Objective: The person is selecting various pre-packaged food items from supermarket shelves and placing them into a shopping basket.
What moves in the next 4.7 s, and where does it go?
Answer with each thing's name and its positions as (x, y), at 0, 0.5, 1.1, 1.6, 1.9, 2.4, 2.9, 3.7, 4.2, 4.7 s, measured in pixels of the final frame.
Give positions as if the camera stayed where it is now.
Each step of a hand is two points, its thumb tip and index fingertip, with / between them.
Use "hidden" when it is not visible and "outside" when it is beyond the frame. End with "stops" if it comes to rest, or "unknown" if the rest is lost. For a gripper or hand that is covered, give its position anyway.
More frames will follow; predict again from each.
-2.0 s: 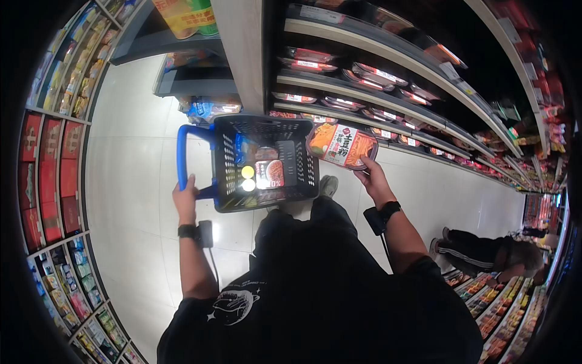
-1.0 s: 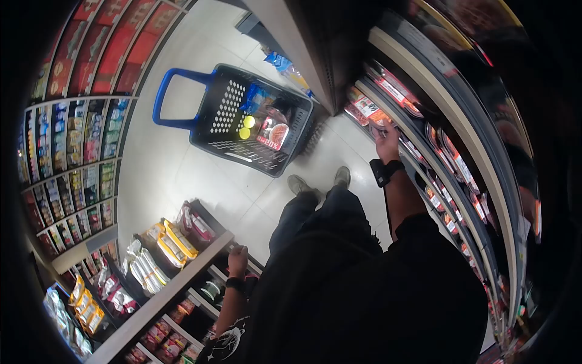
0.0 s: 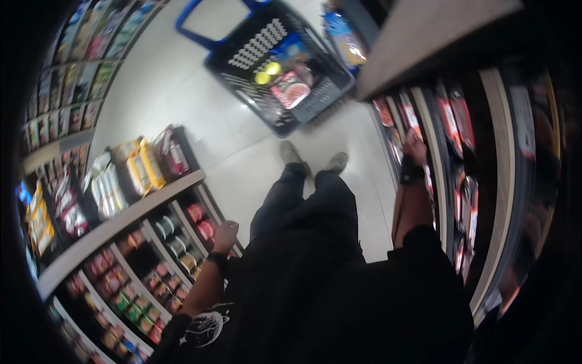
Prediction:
gray shopping basket with blue handle: (277, 71) (277, 71) (267, 62) (266, 47) (269, 37) (268, 49) (255, 84) (277, 62) stops
rice meal box with white and orange label: (300, 75) (300, 75) (300, 75) (306, 68) (308, 71) (309, 70) (269, 33) (282, 123) (300, 227) (313, 266)
left hand: (235, 224)/(235, 224) (219, 154)/(215, 148) (188, 22)/(186, 20) (186, 31)/(183, 32) (188, 26)/(186, 22) (187, 35)/(183, 27) (206, 16)/(207, 14) (192, 118)/(229, 107) (247, 241)/(271, 220) (272, 277)/(297, 263)
right hand: (406, 132)/(414, 138) (369, 165)/(370, 163) (329, 117)/(331, 113) (297, 75)/(307, 63) (302, 72)/(311, 60) (300, 64)/(315, 52) (250, 18)/(281, 16) (260, 203)/(300, 174) (276, 299)/(297, 277) (276, 317)/(302, 304)

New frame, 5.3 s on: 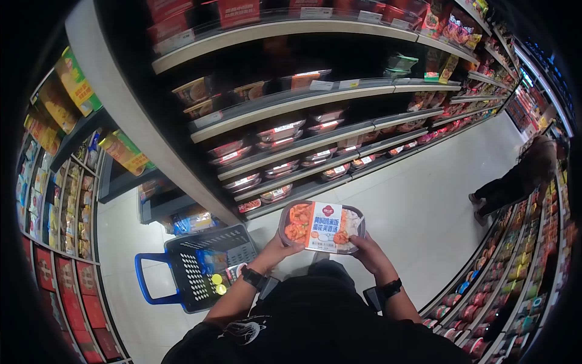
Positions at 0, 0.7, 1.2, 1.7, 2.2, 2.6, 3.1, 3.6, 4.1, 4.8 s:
rice meal box with white and orange label: (322, 227) (370, 124) (368, 108) (315, 60) (306, 65) (309, 65) (310, 64) (310, 64) (310, 64) hidden
left hand: (305, 245)/(299, 221) (326, 102)/(325, 85) (321, 93)/(319, 78) (288, 81)/(276, 71) (300, 88)/(277, 76) (309, 89)/(283, 73) (302, 90)/(284, 74) (295, 160)/(289, 155) (273, 225)/(271, 233) outside
right hand: (352, 237)/(348, 224) (397, 135)/(382, 133) (396, 116)/(384, 116) (337, 47)/(331, 53) (333, 44)/(324, 54) (336, 46)/(328, 55) (343, 111)/(338, 114) (369, 219)/(370, 223) (339, 201)/(340, 202) (282, 278)/(284, 276)

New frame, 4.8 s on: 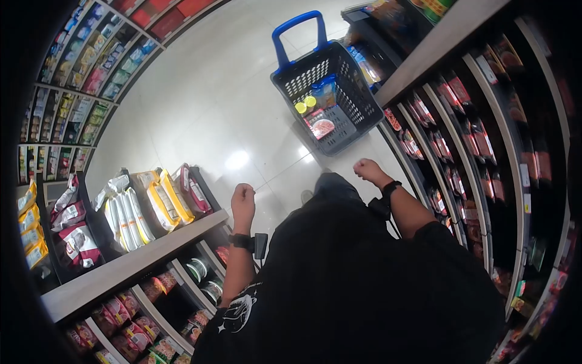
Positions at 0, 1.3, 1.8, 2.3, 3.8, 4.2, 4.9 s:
gray shopping basket with blue handle: (326, 97) (337, 96) (332, 95) (352, 109) (388, 146) (388, 146) (391, 131)
blue bag of ice pops: (324, 91) (328, 95) (339, 84) (344, 27) (327, 55) (357, 69) (333, 36)
left hand: (251, 188)/(253, 189) (285, 37)/(283, 35) (288, 30)/(284, 33) (307, 45)/(318, 34) (302, 27)/(313, 40) (307, 25)/(323, 42) (312, 14)/(321, 17)
right hand: (355, 170)/(356, 172) (313, 92)/(314, 95) (342, 78)/(337, 80) outside/(322, 3) (312, 51)/(323, 50) (343, 60)/(352, 57) (353, 86)/(371, 94)

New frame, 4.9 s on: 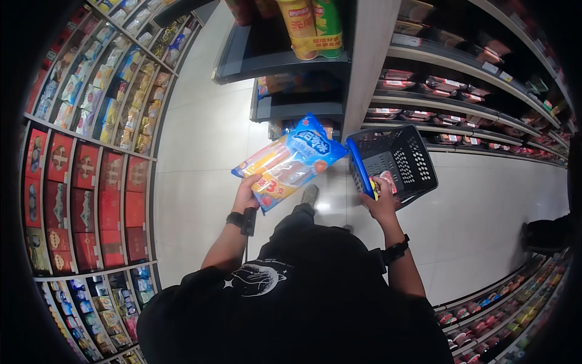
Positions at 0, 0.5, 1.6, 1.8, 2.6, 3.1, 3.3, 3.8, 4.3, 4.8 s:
gray shopping basket with blue handle: (393, 166) (385, 164) (379, 159) (378, 157) (377, 156) (380, 156) (385, 158) (407, 150) (389, 154) (396, 150)
blue bag of ice pops: (289, 164) (283, 108) (298, 108) (297, 108) (298, 110) (293, 108) stops
yellow and green chip can twin pack: (374, 188) (374, 188) (374, 188) (374, 188) (374, 188) (374, 188) (374, 188) (374, 188) (360, 205) (370, 194)
left hand: (262, 175)/(265, 164) (263, 104)/(263, 96) (282, 102)/(261, 101) (288, 105)/(266, 101) (291, 115)/(285, 99) (308, 121)/(308, 109) (345, 136)/(348, 127) (370, 150)/(372, 140) (346, 159)/(351, 147) (353, 152)/(358, 143)
right hand: (360, 194)/(372, 180) (359, 190)/(362, 186) (358, 188)/(359, 182) (358, 189)/(359, 183) (358, 187)/(361, 184) (353, 184)/(357, 179) (378, 181)/(379, 180) (385, 195)/(390, 191) (373, 190)/(379, 183) (382, 179)/(390, 178)

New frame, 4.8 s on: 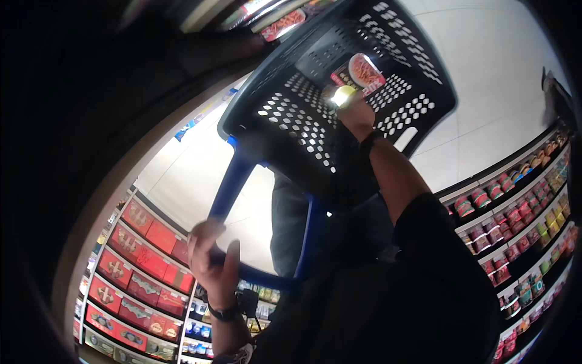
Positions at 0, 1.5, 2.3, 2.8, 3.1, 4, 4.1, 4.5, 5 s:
gray shopping basket with blue handle: (338, 96) (342, 315) (354, 301) (422, 271) (442, 244) (386, 214) (382, 217) (371, 219) (372, 223)
yellow and green chip can twin pack: (340, 96) (216, 356) (193, 352) outside outside hidden hidden hidden hidden
left hand: (231, 244)/(223, 230) outside outside/(192, 363) outside/(153, 355) outside/(143, 356) (91, 333)/(70, 316) (86, 326)/(67, 307) (83, 316)/(69, 299) (81, 319)/(68, 302)
right hand: (343, 108)/(357, 97) (291, 311)/(305, 285) (309, 298)/(323, 288) (379, 281)/(382, 271) (398, 256)/(401, 251) (394, 248)/(408, 246) (393, 252)/(406, 248) (387, 263)/(403, 254) (383, 267)/(402, 256)

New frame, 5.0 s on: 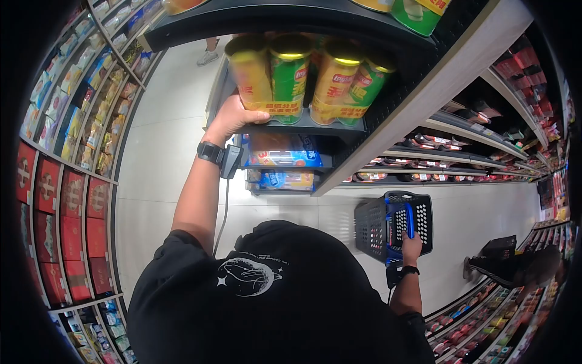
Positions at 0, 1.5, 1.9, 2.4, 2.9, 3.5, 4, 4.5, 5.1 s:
gray shopping basket with blue handle: (396, 226) (404, 228) (415, 235) (434, 243) (443, 227) (459, 221) (429, 229) (420, 229) (461, 220)
yellow and green chip can twin pack: (270, 79) (290, 79) (321, 97) (370, 134) hidden hidden hidden hidden hidden
black and red rice meal box: (402, 245) (402, 245) (402, 245) (402, 245) (402, 245) (402, 245) (394, 244) (390, 240) (440, 229)
left hand: (269, 114)/(267, 101) (280, 120)/(275, 101) (274, 125)/(257, 103) (408, 231)/(403, 221) (422, 218)/(419, 212) (440, 210)/(437, 206) (439, 211)/(434, 206) (438, 211)/(434, 208) (442, 213)/(439, 209)
right hand: (405, 232)/(408, 235) (406, 232)/(409, 237) (405, 236)/(408, 238) (403, 252)/(404, 245) (420, 274)/(416, 273) (425, 251)/(423, 252) (397, 255)/(398, 256) (394, 249)/(393, 252) (441, 237)/(441, 241)

